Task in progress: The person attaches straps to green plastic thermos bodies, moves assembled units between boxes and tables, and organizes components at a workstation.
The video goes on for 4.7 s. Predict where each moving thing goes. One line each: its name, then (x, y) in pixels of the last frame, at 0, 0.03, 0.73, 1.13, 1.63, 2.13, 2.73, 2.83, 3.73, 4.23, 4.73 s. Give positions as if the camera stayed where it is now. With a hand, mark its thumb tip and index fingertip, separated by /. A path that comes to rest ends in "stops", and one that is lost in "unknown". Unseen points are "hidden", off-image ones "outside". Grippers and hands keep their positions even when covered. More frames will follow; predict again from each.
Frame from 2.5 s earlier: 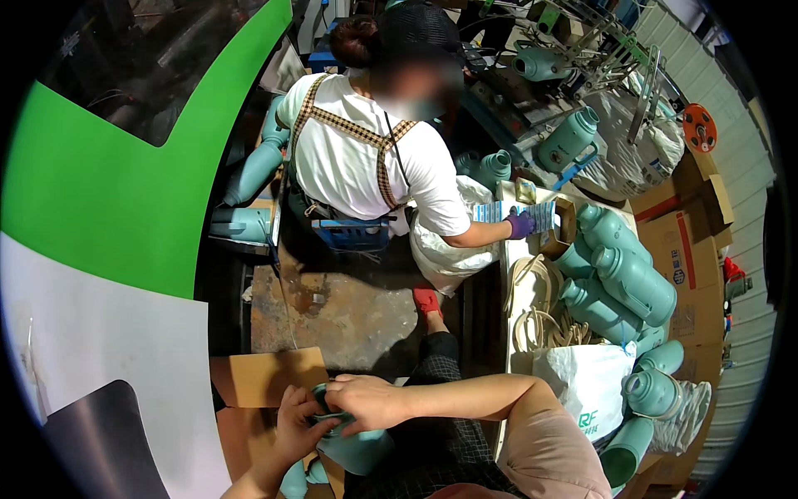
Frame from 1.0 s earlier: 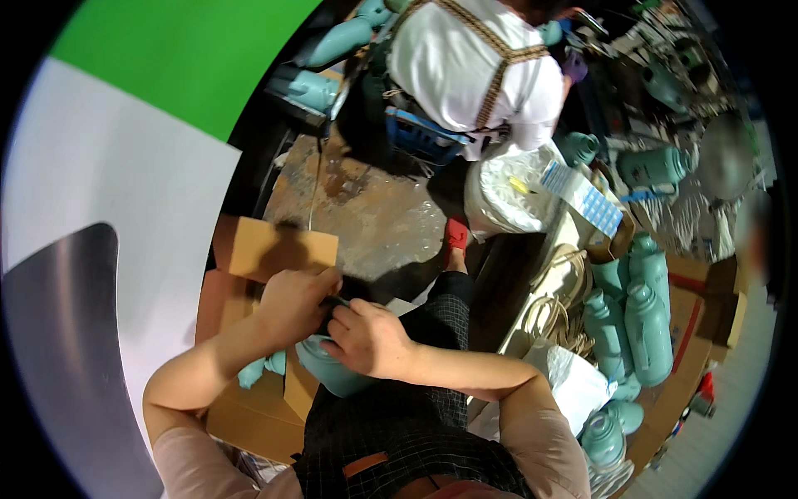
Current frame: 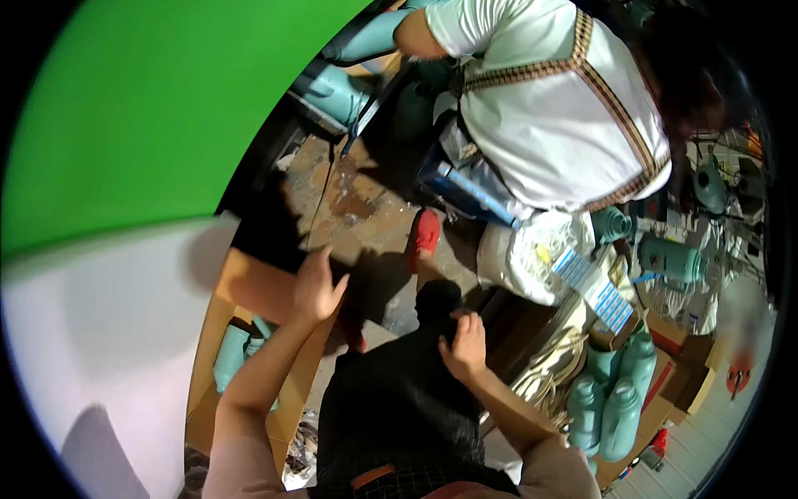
green thermos body: hidden hidden (388, 139) (432, 393) (470, 412) (487, 395) (367, 461) (349, 461) (312, 468) (320, 471) (322, 476)
yellow-handled knife: (544, 254) (544, 254) hidden hidden hidden (531, 265) (457, 483) (433, 489) hidden hidden hidden
left hand: (345, 278)/(330, 247) (361, 253)/(347, 221) (394, 162)/(382, 134) (431, 446)/(426, 425) (470, 446)/(490, 423) (484, 417)/(503, 392) (398, 485)/(427, 466) (390, 488)/(418, 472) (376, 495)/(388, 487) outside/(400, 497) outside/(405, 498)
right hand: (445, 339)/(455, 318) (448, 335)/(458, 313) (452, 318)/(462, 297) (450, 361)/(426, 349) (509, 308)/(502, 313) (540, 262)/(533, 260) (454, 478)/(456, 469) (440, 483)/(442, 475) outside/(411, 491) outside outside

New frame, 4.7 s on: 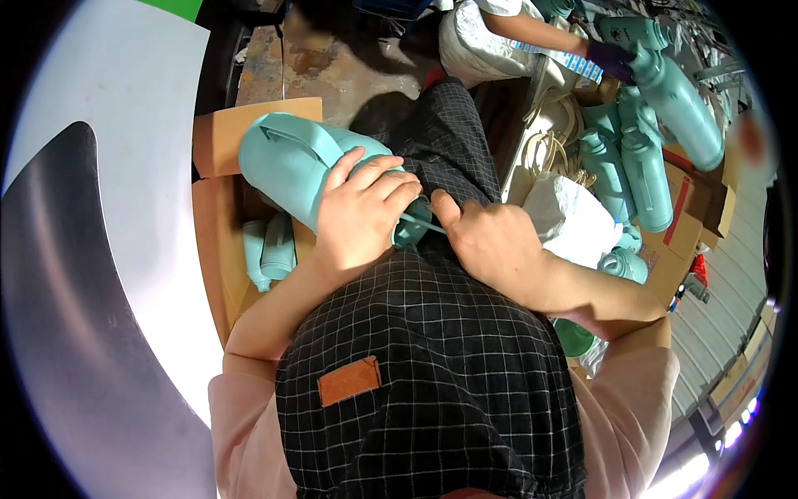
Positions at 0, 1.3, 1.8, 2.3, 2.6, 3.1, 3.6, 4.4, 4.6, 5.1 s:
green thermos body: (307, 171) (303, 196) (260, 230) (325, 120) (398, 113) (405, 118) (364, 166) (351, 181) (351, 179) (363, 178)
yellow-handled knife: hidden (409, 270) (419, 192) (490, 74) (506, 49) stops
left hand: (400, 204)/(413, 188) (373, 224)/(362, 207) (278, 232)/(242, 221) (320, 145)/(298, 100) (387, 102)/(380, 76) (400, 88)/(384, 47) (342, 109)/(324, 104) (315, 103)/(319, 92) (321, 108)/(319, 96) (330, 108)/(330, 96)
right hand: (461, 222)/(450, 202) (379, 251)/(404, 277) (407, 188)/(404, 181) (517, 63)/(529, 58) (474, 49)/(471, 47) (433, 34)/(434, 36) (349, 125)/(361, 102) (310, 127)/(327, 115) (314, 132)/(333, 118) (335, 143)/(351, 128)

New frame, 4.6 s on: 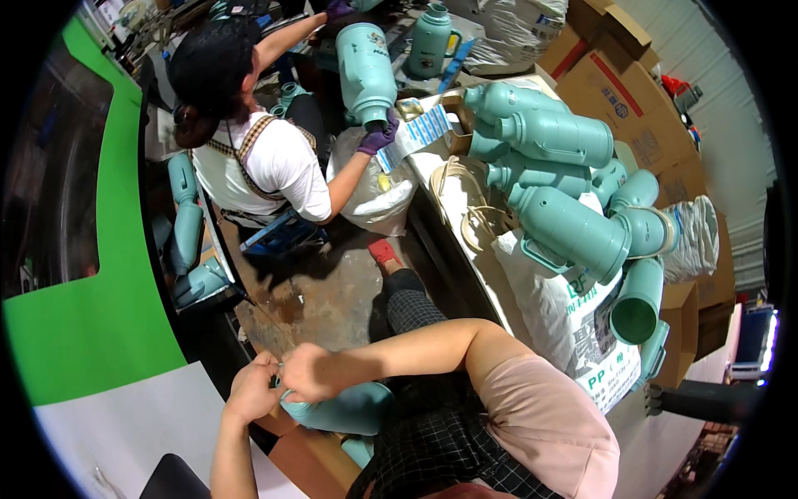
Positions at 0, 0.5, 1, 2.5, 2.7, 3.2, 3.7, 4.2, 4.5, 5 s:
green thermos body: (339, 409) (339, 409) (319, 398) hidden hidden hidden hidden hidden hidden hidden
open cardboard box of green parts: (314, 459) (314, 459) (314, 459) (363, 446) (365, 443) (376, 427) (358, 409) stops
green thermos body: (570, 231) (570, 231) (570, 231) (570, 231) (570, 231) (570, 231) (570, 241) (580, 246) (517, 268) (447, 304)
green thermos body: hidden hidden hidden hidden hidden (413, 238) (413, 238) (402, 242) (369, 262) (332, 277)
left hand: (286, 386)/(279, 379) (291, 382)/(285, 375) (362, 438)/(356, 442) (427, 412)/(428, 412) (434, 397)/(435, 401) (372, 380)/(361, 382) (426, 310)/(416, 302) (404, 255)/(397, 253) (355, 285)/(352, 285) (328, 292)/(323, 291)
right hand: (294, 401)/(299, 383) (307, 402)/(309, 386) (312, 367)/(320, 360) (308, 371)/(307, 363) (311, 380)/(294, 370) (419, 332)/(406, 319) (612, 250)/(638, 239) (641, 252)/(636, 254) (602, 252)/(602, 244) (495, 276)/(485, 278)

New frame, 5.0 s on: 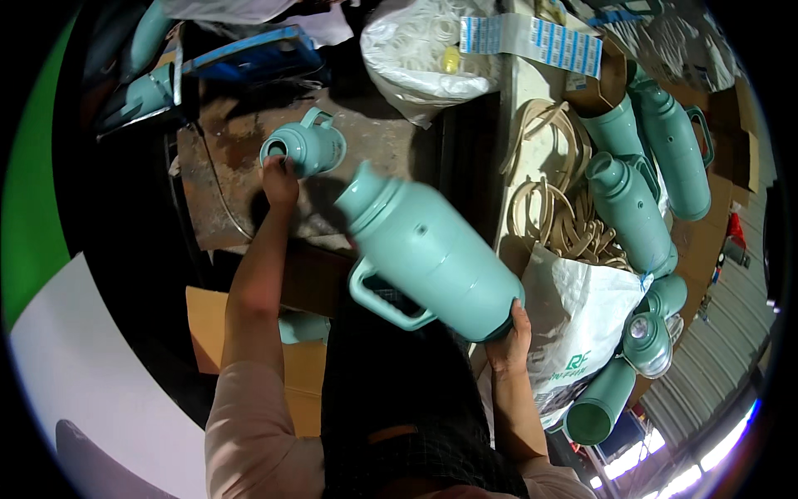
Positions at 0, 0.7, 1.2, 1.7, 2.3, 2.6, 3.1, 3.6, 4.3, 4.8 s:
green thermos body: (430, 256) (259, 356) hidden hidden (300, 352) (300, 352) hidden hidden hidden hidden
green thermos body: (305, 147) (404, 289) (421, 268) (406, 265) (334, 288) (347, 269) (368, 227) (417, 254) (373, 259) (441, 291)
green thermos body: (630, 212) (630, 212) (633, 227) (664, 214) (366, 137) (348, 124) (350, 116) stops
green thermos body: (675, 150) (675, 150) (675, 150) (675, 150) (675, 150) (675, 150) (675, 150) (655, 197) (612, 267) (635, 219)
left hand: (291, 163)/(284, 158) (396, 328)/(392, 315) (385, 302)/(377, 294) (383, 288)/(374, 280) (352, 324)/(344, 320) (353, 316)/(344, 312) (355, 278)/(346, 271) (396, 288)/(392, 281) (364, 288)/(359, 281) (407, 324)/(406, 316)
right hand: (519, 300)/(504, 287) (281, 365)/(260, 327) (583, 170)/(584, 153) (749, 283)/(757, 266) (335, 160)/(323, 136) (353, 143)/(346, 134) (589, 99)/(591, 84) (646, 188)/(658, 170) (610, 320)/(611, 335) (470, 347)/(494, 280)

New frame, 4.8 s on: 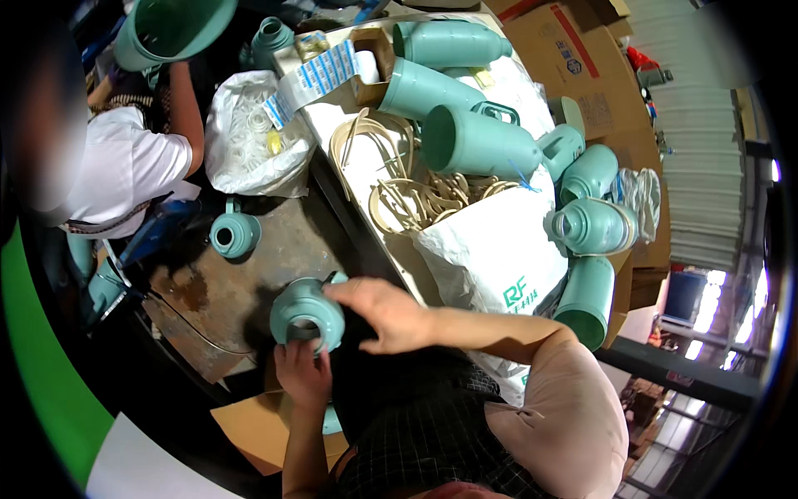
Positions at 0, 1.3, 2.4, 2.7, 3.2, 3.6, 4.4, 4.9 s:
open cardboard box of green parts: (268, 430) (268, 430) (268, 430) (268, 430) (379, 444) (293, 409) hidden hidden
green thermos body: (308, 317) (487, 338) (553, 430) (533, 363) (533, 357) (554, 398) (535, 497) (554, 498)
beige curved strap handle: hidden (387, 97) (595, 339) (590, 342) (577, 330) (587, 388) (536, 488) outside
left hand: (323, 349)/(316, 344) (398, 141)/(389, 143) (582, 340)/(569, 341) (566, 347)/(558, 346) (554, 338)/(559, 334) (574, 388)/(574, 382) (528, 486)/(524, 484) outside
right hand: (362, 342)/(330, 290) (472, 364)/(509, 325) (563, 482)/(591, 445) (484, 401)/(485, 412) (401, 416)/(403, 410) (294, 360)/(292, 354) outside outside

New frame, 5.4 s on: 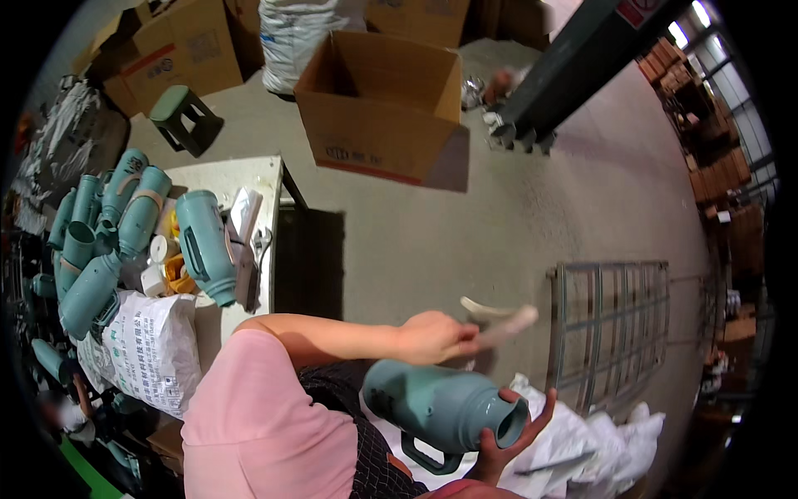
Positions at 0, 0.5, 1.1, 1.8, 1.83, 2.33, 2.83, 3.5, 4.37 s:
green thermos body: (439, 405) (511, 273) (394, 61) (237, 6) (230, 6) (159, 28) (117, 83) (101, 99) (118, 149)
beige curved strap handle: (505, 324) (525, 292) (265, 55) (198, 23) (194, 23) (141, 28) (90, 99) (87, 127) (116, 158)
left hand: (472, 360)/(464, 351) (524, 223)/(544, 198) (270, 68)/(278, 73) (201, 31)/(207, 30) (197, 31)/(202, 30) (137, 43)/(145, 41) (92, 84)/(86, 95) (105, 88)/(90, 101) (124, 136)/(112, 148)
right hand: (482, 429)/(550, 394) (517, 310)/(547, 263) (432, 27)/(432, 14) outside outside (172, 23)/(156, 19) (112, 81)/(109, 89) (100, 112)/(100, 120) (154, 150)/(155, 151)

